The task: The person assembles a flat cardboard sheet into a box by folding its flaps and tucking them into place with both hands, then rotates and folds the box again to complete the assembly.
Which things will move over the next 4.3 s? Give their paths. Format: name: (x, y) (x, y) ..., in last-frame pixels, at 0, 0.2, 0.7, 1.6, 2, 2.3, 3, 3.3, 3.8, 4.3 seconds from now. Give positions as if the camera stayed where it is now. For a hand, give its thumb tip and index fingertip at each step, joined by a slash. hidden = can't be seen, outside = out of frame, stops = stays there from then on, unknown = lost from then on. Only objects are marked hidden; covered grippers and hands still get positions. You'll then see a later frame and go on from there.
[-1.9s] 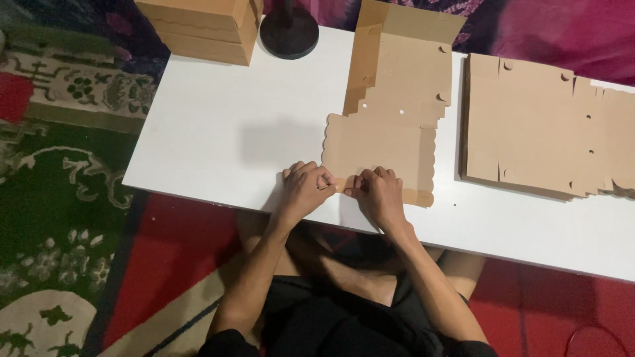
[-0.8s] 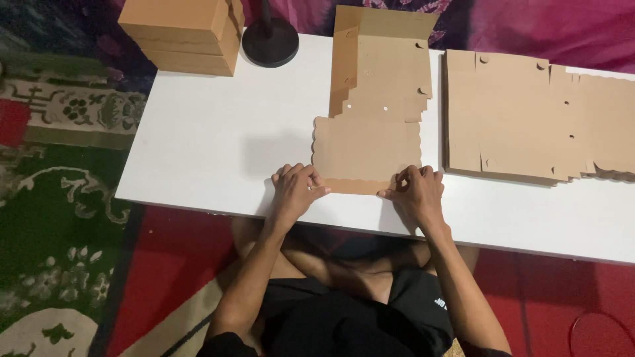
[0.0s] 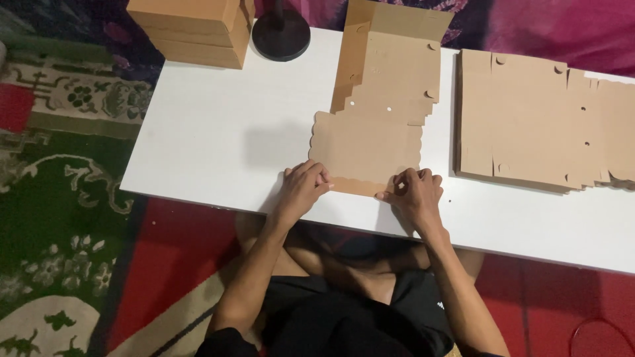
right hand: (378, 199)/(395, 187) (391, 200)/(407, 188) (407, 203)/(418, 191) (328, 193)/(339, 189) (333, 193)/(346, 185) (333, 194)/(349, 185) (351, 194)/(363, 186) (366, 196)/(378, 186) (392, 198)/(407, 193) (407, 200)/(413, 194)

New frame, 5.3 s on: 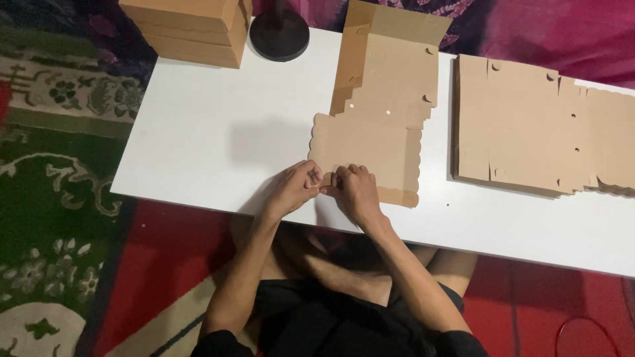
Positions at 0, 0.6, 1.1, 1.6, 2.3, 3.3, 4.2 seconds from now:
left hand: (317, 192)/(318, 184) (325, 189)/(320, 182) (329, 190)/(319, 182) (331, 191)/(320, 182) (331, 191)/(321, 182) (326, 194)/(322, 185) (321, 191)/(320, 186)
right hand: (325, 191)/(337, 189) (333, 195)/(347, 190) (336, 196)/(350, 191) (356, 197)/(369, 189) (389, 201)/(401, 194) (332, 191)/(335, 190) (347, 198)/(362, 187)

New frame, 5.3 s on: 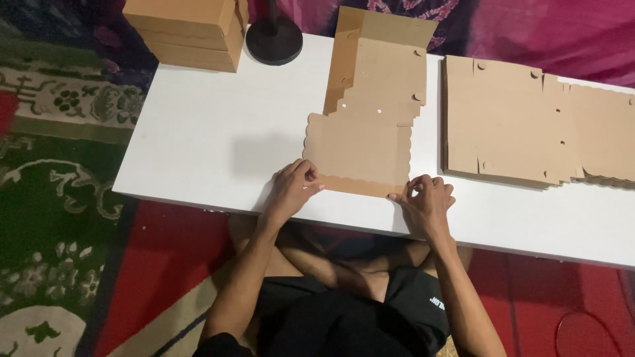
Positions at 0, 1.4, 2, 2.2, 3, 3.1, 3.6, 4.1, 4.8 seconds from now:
brown cardboard box blank: (370, 109) (354, 116) (397, 142) (438, 158) (445, 166) (443, 166) (437, 167) (436, 166) (430, 165)
left hand: (321, 188)/(316, 179) (339, 188)/(355, 175) (310, 213)/(335, 212) (325, 198)/(347, 200) (330, 190)/(348, 189) (335, 199)/(355, 196) (329, 214)/(322, 206) (327, 225)/(326, 212) (319, 213)/(320, 201)
right hand: (388, 196)/(411, 187) (414, 162)/(405, 158) (458, 156)/(449, 170) (494, 197)/(481, 208) (369, 221)/(368, 200) (368, 222)/(365, 205) (345, 225)/(346, 212) (337, 220)/(336, 211) (330, 212)/(332, 204)

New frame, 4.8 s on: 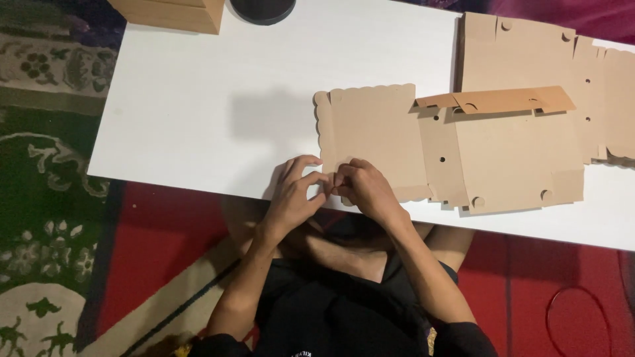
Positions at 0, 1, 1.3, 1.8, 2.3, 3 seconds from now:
left hand: (325, 196)/(326, 184) (313, 183)/(320, 181) stops
right hand: (336, 195)/(339, 186) (339, 181)/(335, 166) (339, 182)/(337, 171) (337, 186)/(334, 177) (329, 189)/(335, 176) (339, 187)/(342, 174)

